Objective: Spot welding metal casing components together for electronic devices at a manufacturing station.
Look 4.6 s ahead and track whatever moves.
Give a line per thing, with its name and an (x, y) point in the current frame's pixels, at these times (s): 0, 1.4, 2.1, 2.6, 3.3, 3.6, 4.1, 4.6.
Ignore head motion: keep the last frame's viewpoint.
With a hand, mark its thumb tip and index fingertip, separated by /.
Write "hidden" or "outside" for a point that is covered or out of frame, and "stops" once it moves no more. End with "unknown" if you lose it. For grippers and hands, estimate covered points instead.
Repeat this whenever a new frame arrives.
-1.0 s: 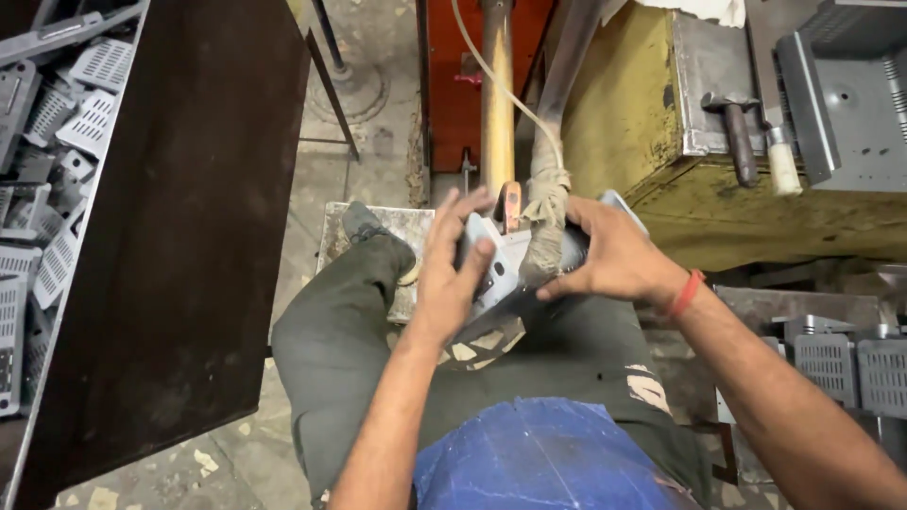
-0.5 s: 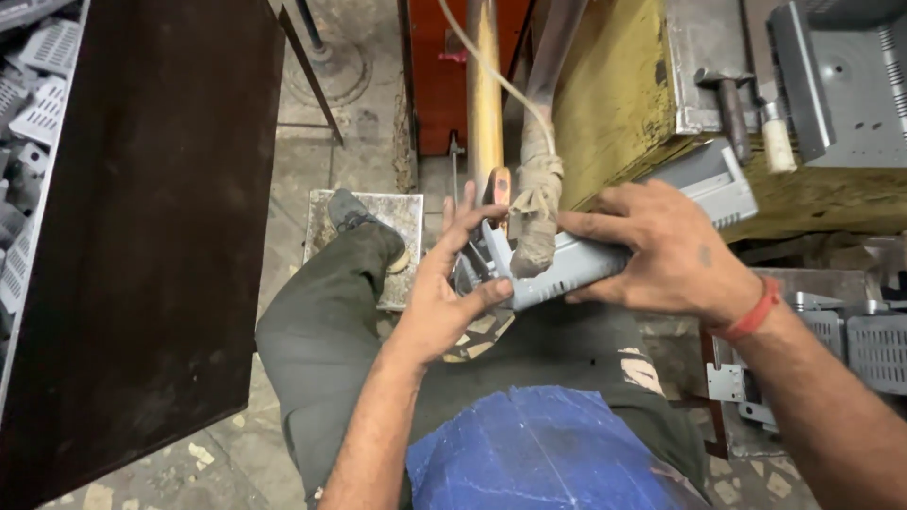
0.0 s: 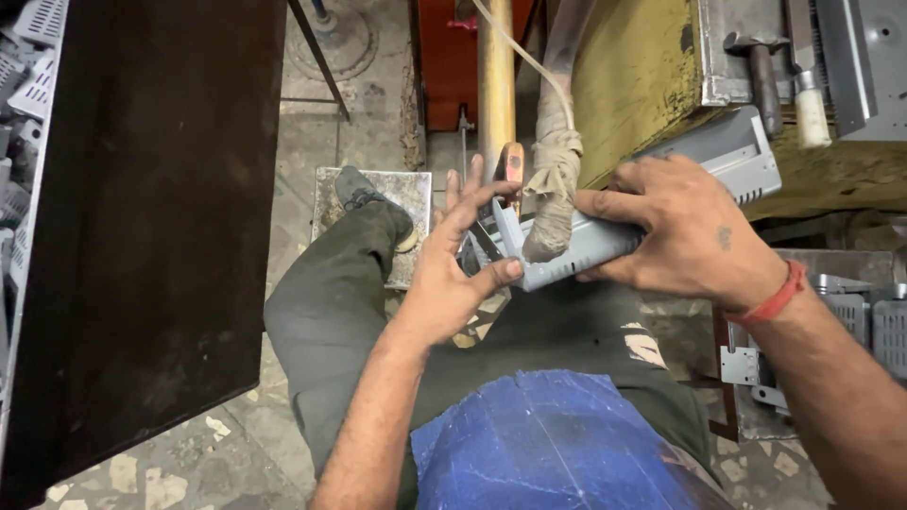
grey vented metal casing: (631, 205) (621, 239) (465, 344) (429, 232) (428, 141) (420, 141) (420, 146) (426, 141)
left hand: (525, 273)/(514, 190) (441, 253)/(439, 197) (515, 341)/(491, 345) (517, 265)/(488, 258) (508, 181)/(494, 166) (508, 181)/(483, 162) (506, 193)/(477, 178) (508, 188)/(481, 176)
right hand: (592, 277)/(580, 198) (597, 302)/(594, 237) (606, 401)/(601, 290) (550, 332)/(564, 265) (546, 251)/(559, 203) (550, 252)/(553, 205) (559, 243)/(556, 209) (556, 239)/(555, 214)

